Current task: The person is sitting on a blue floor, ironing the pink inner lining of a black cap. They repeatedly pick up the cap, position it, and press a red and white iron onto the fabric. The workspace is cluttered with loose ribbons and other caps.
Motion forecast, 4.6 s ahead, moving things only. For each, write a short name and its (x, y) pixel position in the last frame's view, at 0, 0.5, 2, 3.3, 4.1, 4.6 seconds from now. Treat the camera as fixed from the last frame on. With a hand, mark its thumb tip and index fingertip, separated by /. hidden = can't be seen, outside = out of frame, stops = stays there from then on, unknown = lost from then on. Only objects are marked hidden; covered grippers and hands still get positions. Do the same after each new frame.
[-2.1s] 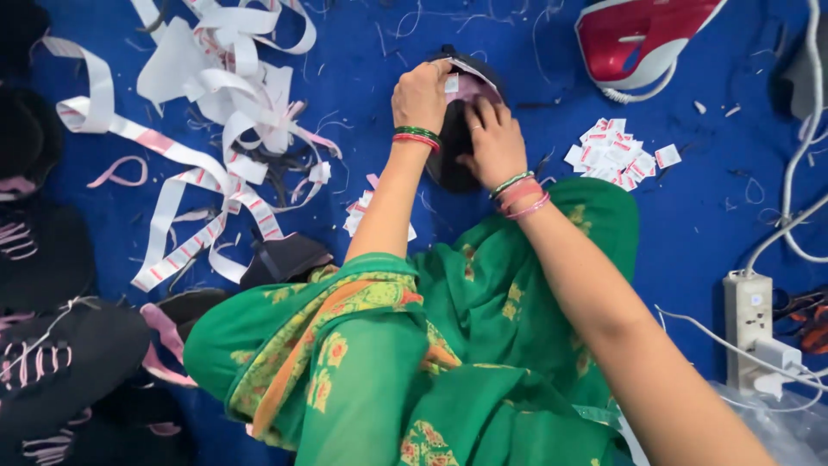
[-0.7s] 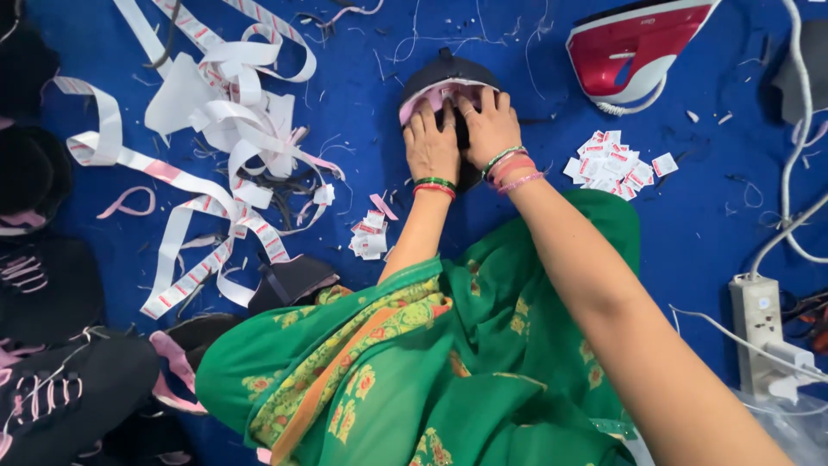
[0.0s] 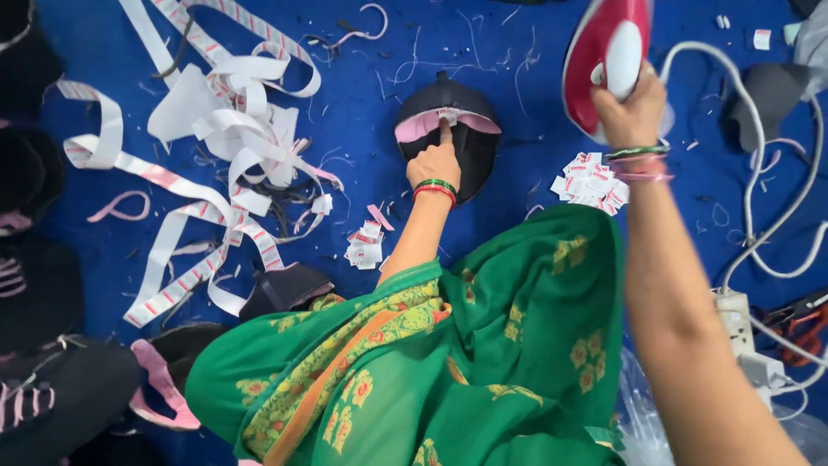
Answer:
red and white iron: (608, 65) (502, 123) (491, 140) (493, 140) (514, 139) (580, 94)
left hand: (441, 152)/(442, 113) (443, 153)/(442, 115) (442, 154)/(423, 105) (443, 156)/(423, 105) (446, 137)/(451, 107) unknown
right hand: (596, 87)/(620, 70) (466, 136)/(476, 109) (463, 130)/(471, 101) (462, 122)/(477, 93) (484, 123)/(502, 93) (593, 101)/(612, 71)

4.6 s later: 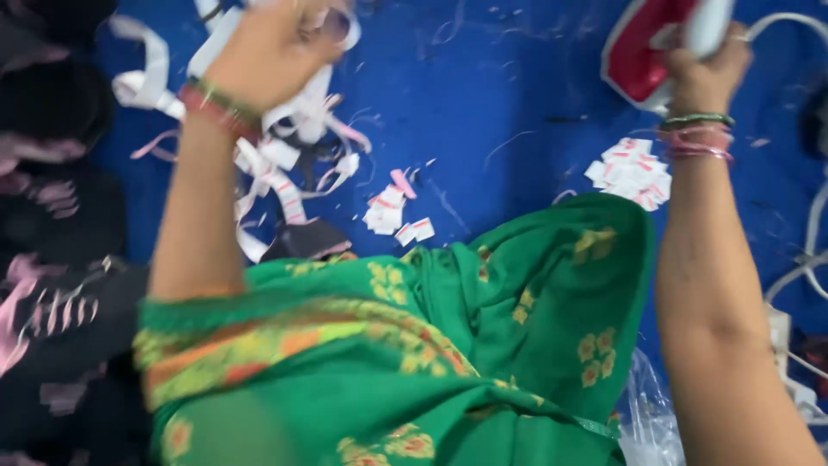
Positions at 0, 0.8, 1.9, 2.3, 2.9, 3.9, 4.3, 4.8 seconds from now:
red and white iron: (660, 45) (665, 56) (681, 61) stops
black cap with pink lining: (308, 241) (303, 236) (480, 125) (485, 123) (496, 103) (490, 87) stops
small white label: hidden hidden hidden hidden (493, 90) (488, 75) (486, 70) (481, 69)
right hand: (673, 56)/(702, 22) (673, 75)/(692, 59) (495, 155)/(518, 111) (499, 170)/(522, 124) (491, 153)/(504, 94) (488, 127)/(492, 77) (491, 116)/(498, 63) (660, 112)/(705, 102)

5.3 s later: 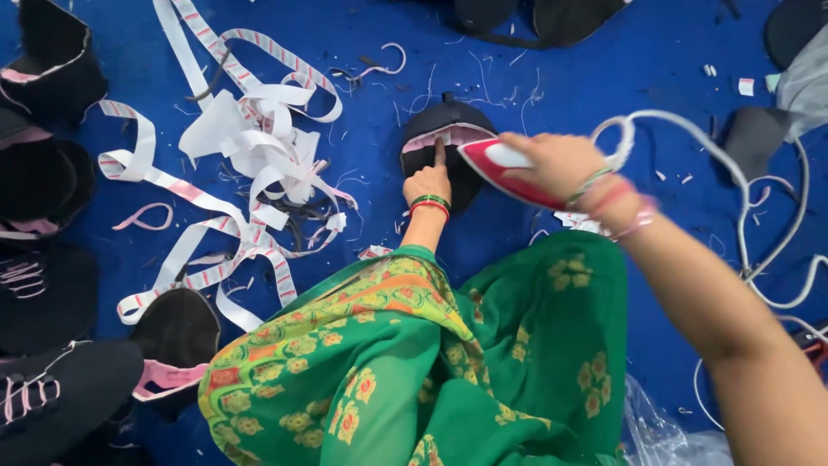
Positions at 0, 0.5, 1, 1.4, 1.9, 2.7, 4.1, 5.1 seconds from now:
red and white iron: (520, 171) (504, 155) (501, 161) (498, 165) (491, 167) (500, 165) (590, 115) (577, 140)
black cap with pink lining: (175, 343) (175, 343) (175, 343) (175, 343) (175, 343) (175, 343) (175, 343) (164, 229)
left hand: (435, 174)/(437, 136) (441, 178)/(444, 137) (443, 173)/(442, 152) (443, 169)/(428, 137) (447, 175)/(428, 135) (445, 173)/(427, 131) (355, 119)/(353, 80) (171, 233)/(159, 218)
right hand: (509, 171)/(510, 135) (467, 149)/(473, 124) (471, 151)/(477, 127) (471, 148)/(484, 125) (462, 157)/(468, 134) (468, 172)/(472, 144) (588, 133)/(603, 115) (468, 223)/(472, 191)

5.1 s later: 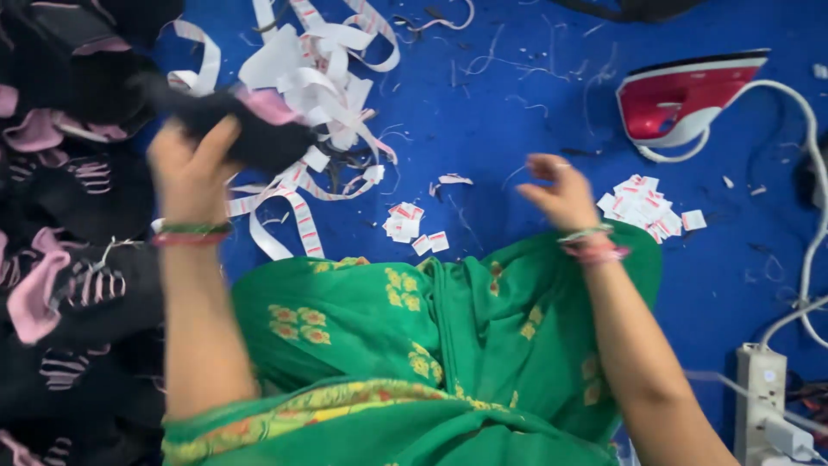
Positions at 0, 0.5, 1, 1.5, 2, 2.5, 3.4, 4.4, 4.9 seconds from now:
black cap with pink lining: (239, 127) (555, 112) (529, 133) (511, 138) (502, 167) (505, 162) (516, 150) (514, 144) (516, 142)
small white label: hidden hidden hidden hidden hidden hidden (497, 159) (514, 124) (513, 122)
small pink fabric scrap: (453, 180) (482, 185) hidden hidden hidden hidden hidden hidden hidden
left hand: (245, 131)/(237, 115) (488, 202)/(489, 187) (365, 102)/(361, 79) (397, 200)/(398, 187) (429, 174)/(439, 168) (394, 190)/(399, 187) (492, 149)/(496, 141) (506, 129)/(509, 123) (500, 147)/(510, 126)
right hand: (524, 189)/(535, 156) (566, 145)/(566, 133) (550, 152)/(546, 145) (581, 179)/(580, 172) (494, 204)/(499, 164) (498, 200)/(499, 165) (506, 200)/(504, 159) (504, 195)/(518, 130) (504, 190)/(518, 130)

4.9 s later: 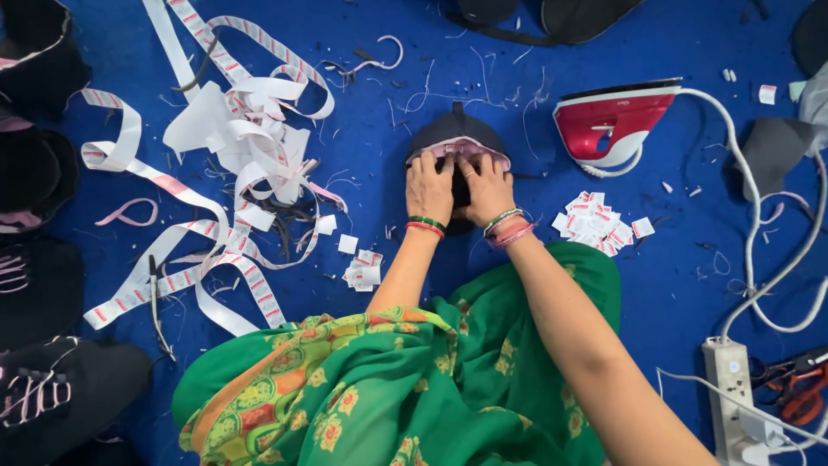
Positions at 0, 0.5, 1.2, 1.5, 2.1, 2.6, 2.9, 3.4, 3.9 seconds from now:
red and white iron: (613, 124) (613, 124) (610, 125) (591, 134) (483, 178) (478, 185) (475, 183) (465, 191) (498, 209)
left hand: (443, 175)/(449, 154) (443, 192)/(449, 154) (441, 194)/(448, 150) (441, 184)/(449, 144) (440, 181)/(447, 143) (443, 183)/(452, 144) (431, 179)/(429, 158) (433, 189)/(426, 146) (433, 189)/(426, 148)
right hand: (455, 216)/(458, 156) (461, 213)/(457, 156) (590, 163)/(631, 147) (585, 138)/(612, 123) (473, 166)/(479, 134) (473, 165)/(480, 138) (477, 167)/(484, 137) (463, 173)/(464, 142) (489, 183)/(495, 160)

